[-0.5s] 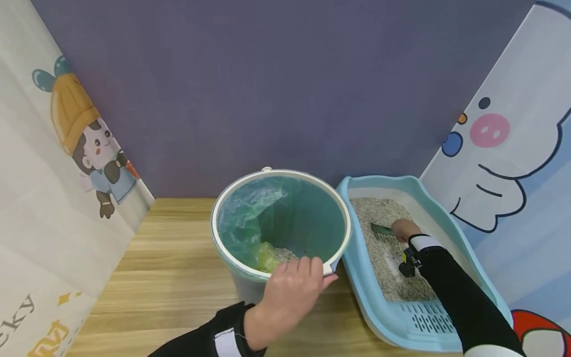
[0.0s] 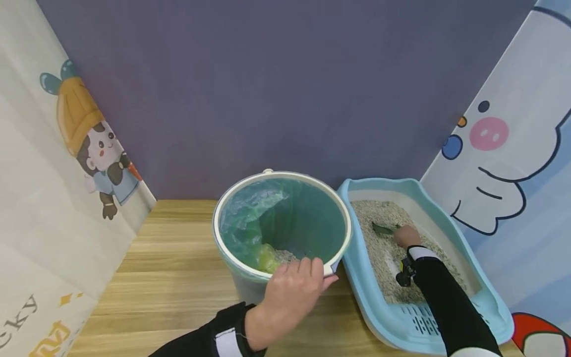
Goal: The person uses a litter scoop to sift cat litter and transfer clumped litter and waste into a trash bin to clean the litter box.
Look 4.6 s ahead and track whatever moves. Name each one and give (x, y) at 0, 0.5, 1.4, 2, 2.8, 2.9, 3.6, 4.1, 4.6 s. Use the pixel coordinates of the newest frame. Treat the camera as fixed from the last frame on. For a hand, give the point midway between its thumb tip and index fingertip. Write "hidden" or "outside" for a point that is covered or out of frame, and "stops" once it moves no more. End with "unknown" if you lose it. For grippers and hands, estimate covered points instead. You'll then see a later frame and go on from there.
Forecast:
green slotted litter scoop: hidden (388, 222) (413, 182) (403, 189) (386, 206) (386, 206) (390, 199) (392, 199) hidden

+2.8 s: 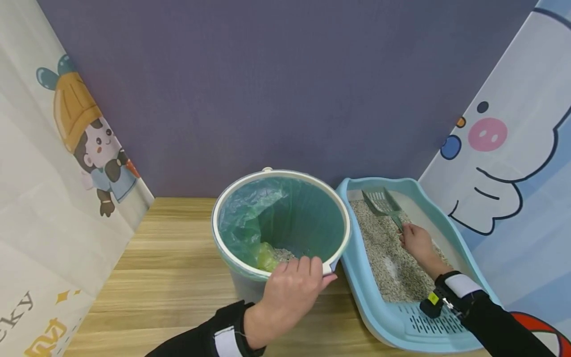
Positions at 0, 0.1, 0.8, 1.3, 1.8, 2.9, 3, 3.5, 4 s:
green slotted litter scoop: (385, 205) (384, 205) (389, 198) (391, 198) hidden (396, 182) (399, 167) (335, 147) (284, 198)

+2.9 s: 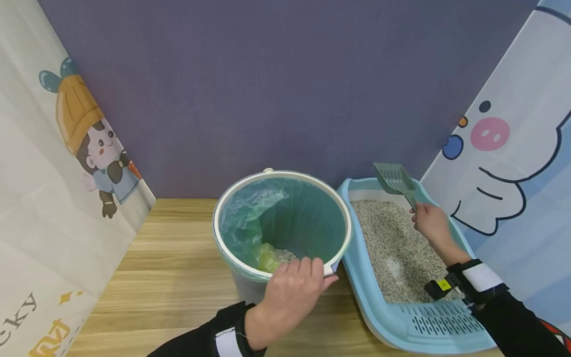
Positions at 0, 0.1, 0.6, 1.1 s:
green slotted litter scoop: (398, 182) (400, 167) (336, 148) (284, 199)
right hand: (421, 207) (422, 198) (373, 178) (330, 203)

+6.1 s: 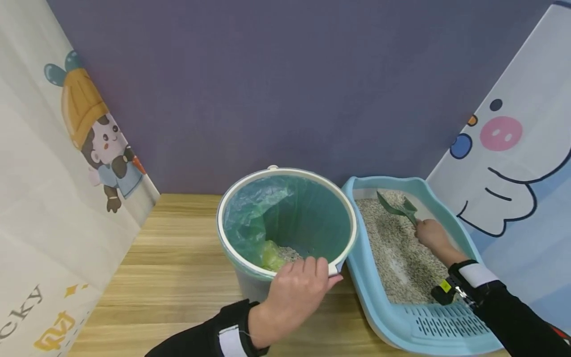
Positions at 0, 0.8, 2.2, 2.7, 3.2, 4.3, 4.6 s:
green slotted litter scoop: (399, 208) (431, 187) (400, 213) (400, 203) (395, 195) (296, 198) (301, 198)
right hand: (421, 230) (449, 225) (425, 234) (432, 229) (422, 213) (352, 203) (357, 202)

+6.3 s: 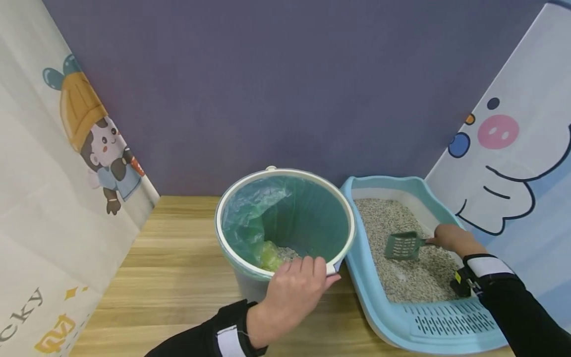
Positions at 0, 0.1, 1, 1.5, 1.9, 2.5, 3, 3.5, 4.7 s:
green slotted litter scoop: (408, 245) (408, 246) (411, 244) (409, 239) (407, 239) (411, 236) (414, 237) (417, 241) (432, 254)
trash bin with green liner: (285, 234) (284, 234) (282, 247) stops
left hand: (329, 279) (329, 278) (367, 301) (435, 328) (437, 329) (433, 341) (429, 339) (411, 334) (388, 301)
right hand: (438, 246) (440, 247) (444, 243) (441, 237) (440, 236) (443, 237) (446, 239) (452, 244) (464, 265)

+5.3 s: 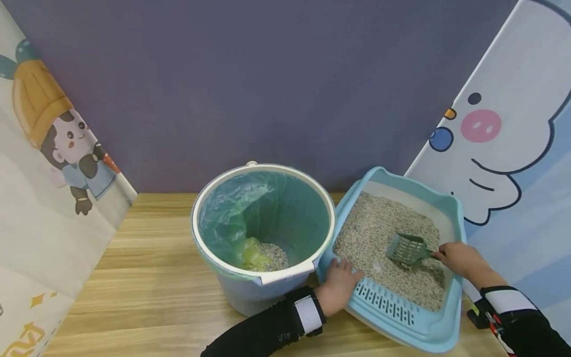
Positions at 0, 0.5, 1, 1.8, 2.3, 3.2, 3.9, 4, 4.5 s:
light blue litter box: (394, 257) (403, 258) (406, 259) (405, 251) (405, 247) (402, 249) (408, 252) stops
left hand: (358, 283) (359, 284) (397, 311) (370, 286) (379, 293) (390, 319) (363, 304) (360, 302) (357, 301)

